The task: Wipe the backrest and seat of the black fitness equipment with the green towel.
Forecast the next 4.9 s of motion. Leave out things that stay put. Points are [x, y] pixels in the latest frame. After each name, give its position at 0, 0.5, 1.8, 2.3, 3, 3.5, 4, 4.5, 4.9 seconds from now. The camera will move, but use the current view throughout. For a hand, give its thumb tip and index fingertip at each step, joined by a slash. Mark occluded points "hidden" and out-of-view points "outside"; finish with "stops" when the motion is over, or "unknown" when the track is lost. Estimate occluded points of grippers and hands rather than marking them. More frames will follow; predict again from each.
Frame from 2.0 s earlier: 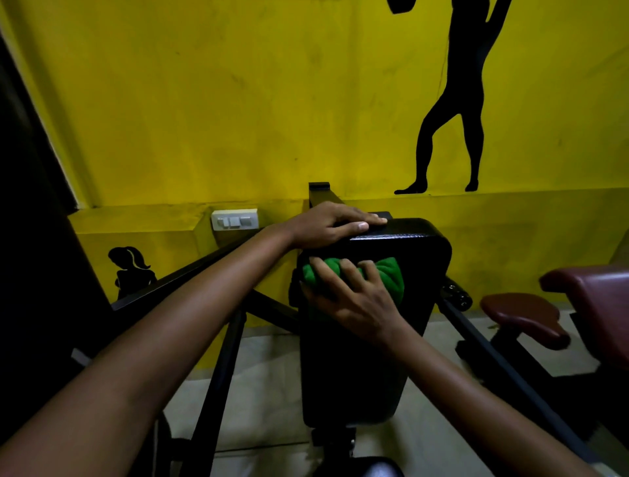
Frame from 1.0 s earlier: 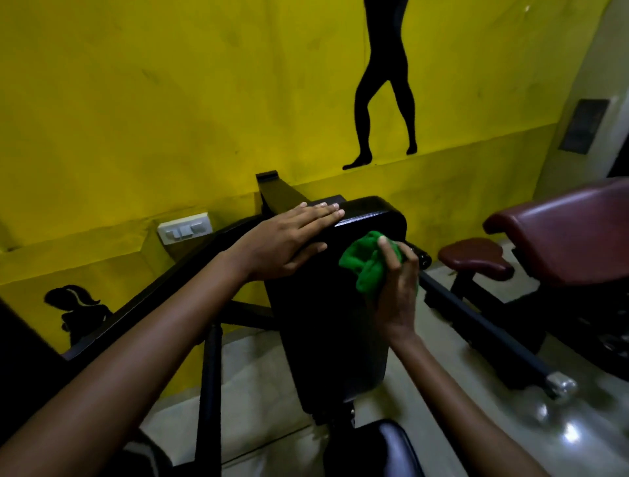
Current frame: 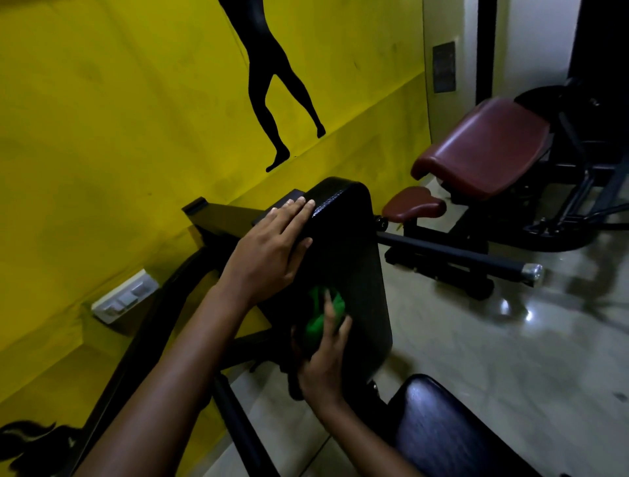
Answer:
green towel: [320, 318] [369, 255] [373, 272] [380, 279] [362, 289] [348, 339] [350, 335] [359, 340] [380, 324]
left hand: [308, 238]/[308, 200] [309, 236]/[316, 201] [336, 265]/[361, 227] [340, 266]/[365, 229] [339, 264]/[366, 230] [337, 264]/[363, 232] [345, 300]/[365, 272] [351, 303]/[370, 274] [352, 303]/[371, 274]
right hand: [286, 325]/[322, 285] [355, 254]/[378, 228] [362, 267]/[381, 254] [370, 279]/[383, 276] [348, 294]/[368, 278] [332, 335]/[357, 329] [337, 328]/[359, 324] [346, 335]/[365, 336] [364, 315]/[370, 320]

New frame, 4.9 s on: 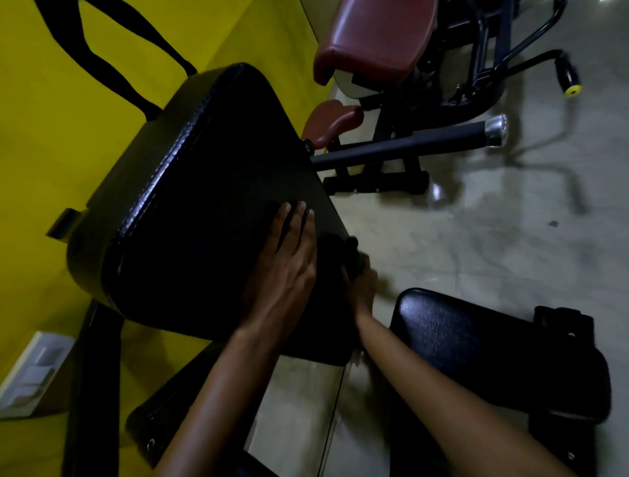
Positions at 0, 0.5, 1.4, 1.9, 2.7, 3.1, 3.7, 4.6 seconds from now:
green towel: [354, 262] [357, 237] [370, 263] [366, 265] [360, 317] [359, 331] [371, 306] [364, 243]
left hand: [313, 256]/[322, 207] [325, 258]/[331, 216] [342, 291]/[333, 259] [341, 288]/[337, 255] [340, 288]/[333, 259] [337, 290]/[331, 264] [343, 291]/[340, 262] [335, 267]/[328, 242]
right hand: [332, 261]/[340, 262] [342, 241]/[353, 231] [356, 266]/[363, 255] [351, 274]/[360, 257] [345, 315]/[360, 307] [349, 334]/[363, 324] [355, 304]/[363, 298] [354, 238]/[354, 226]

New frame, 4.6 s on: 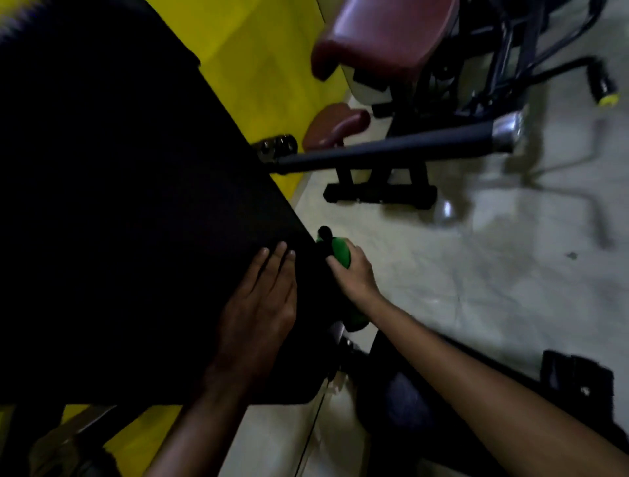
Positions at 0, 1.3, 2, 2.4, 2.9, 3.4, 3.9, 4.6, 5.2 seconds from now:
green towel: [339, 264] [271, 121] [274, 127] [298, 170] [317, 210] [339, 251] [354, 277] [366, 292] [213, 20]
left hand: [280, 294]/[282, 261] [171, 115]/[55, 2] [240, 217]/[194, 172] [257, 244]/[221, 210] [281, 277]/[250, 256] [297, 298]/[274, 283] [315, 314]/[298, 304] [310, 340]/[287, 312] [178, 208]/[74, 118]
right hand: [326, 257]/[330, 242] [236, 122]/[232, 114] [228, 108]/[233, 105] [258, 150]/[272, 154] [292, 196]/[302, 199] [321, 241]/[329, 246] [331, 262]/[335, 268] [343, 266]/[347, 269] outside/[162, 6]

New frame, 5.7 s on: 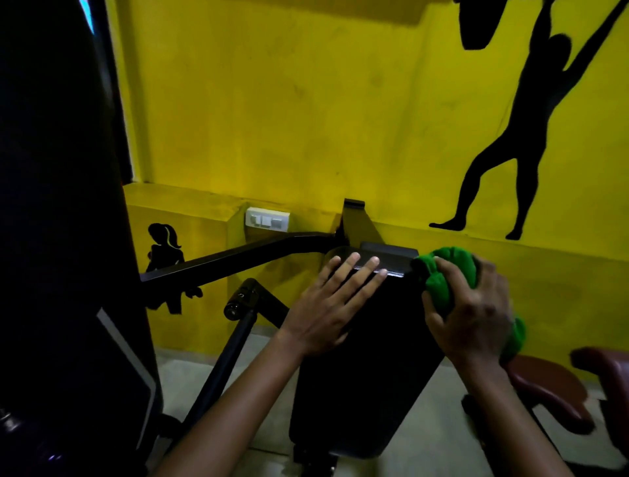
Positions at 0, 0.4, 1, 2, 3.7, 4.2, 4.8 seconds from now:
green towel: [457, 285] [355, 272] [331, 315] [322, 302] [297, 376] stops
left hand: [362, 312]/[377, 268] [279, 304]/[289, 267] [234, 369]/[234, 329] [234, 370]/[226, 333] [232, 360]/[227, 334] [230, 356]/[227, 331] [234, 359]/[227, 333]
right hand: [429, 288]/[442, 257] [330, 273]/[347, 248] [294, 325]/[306, 314] [279, 331]/[295, 317] [266, 406]/[270, 397] unknown

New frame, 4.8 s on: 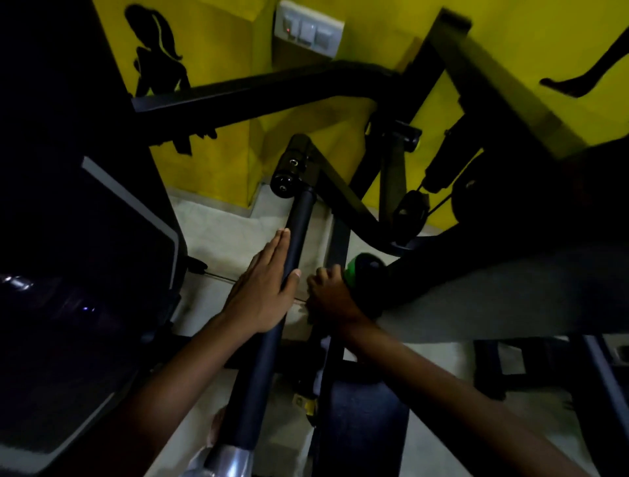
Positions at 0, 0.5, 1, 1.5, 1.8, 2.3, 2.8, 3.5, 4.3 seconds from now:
green towel: [361, 276] [409, 374] [400, 405] [387, 441] [399, 395] [385, 403] [350, 421] [354, 467] outside
left hand: [301, 266]/[286, 225] [367, 361]/[356, 310] [345, 407]/[345, 369] [347, 407]/[344, 374] [349, 404]/[346, 374] [327, 392]/[332, 368] [320, 380]/[332, 363] [360, 393]/[375, 374] [360, 404]/[373, 384]
right hand: [307, 322]/[323, 315] [347, 389]/[349, 357] [379, 403]/[384, 370] [364, 440]/[372, 409] [377, 390]/[392, 375] [357, 393]/[369, 379] [326, 422]/[337, 395] [336, 473]/[345, 436] outside/[343, 469]

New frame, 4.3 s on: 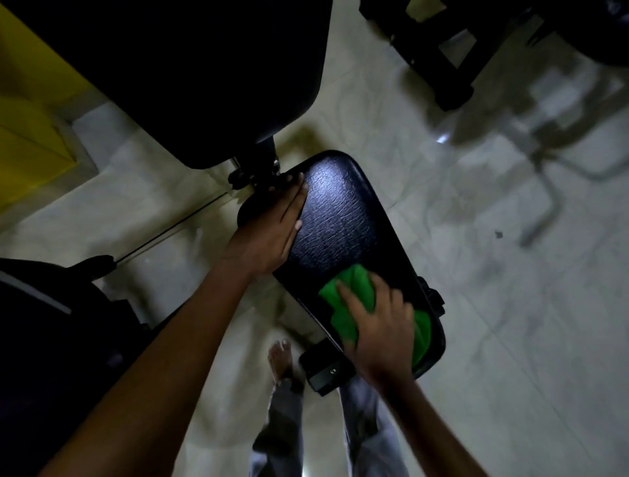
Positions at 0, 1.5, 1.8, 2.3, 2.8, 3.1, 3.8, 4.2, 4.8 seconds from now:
green towel: [369, 313] [424, 281] [408, 221] [375, 163] [367, 156] [397, 197] [406, 220] [420, 245] [447, 302]
left hand: [301, 220]/[302, 186] [347, 238]/[342, 201] [344, 200]/[326, 166] [342, 200]/[327, 163] [341, 200]/[326, 162] [341, 201]/[326, 163] [343, 206]/[333, 169] [367, 248]/[374, 205] [391, 308]/[414, 276]
right hand: [339, 341]/[336, 293] [401, 291]/[403, 253] [388, 217]/[390, 204] [352, 154]/[360, 149] [347, 150]/[355, 147] [372, 187]/[380, 182] [391, 218]/[393, 215] [399, 234]/[405, 233] [429, 299]/[431, 296]

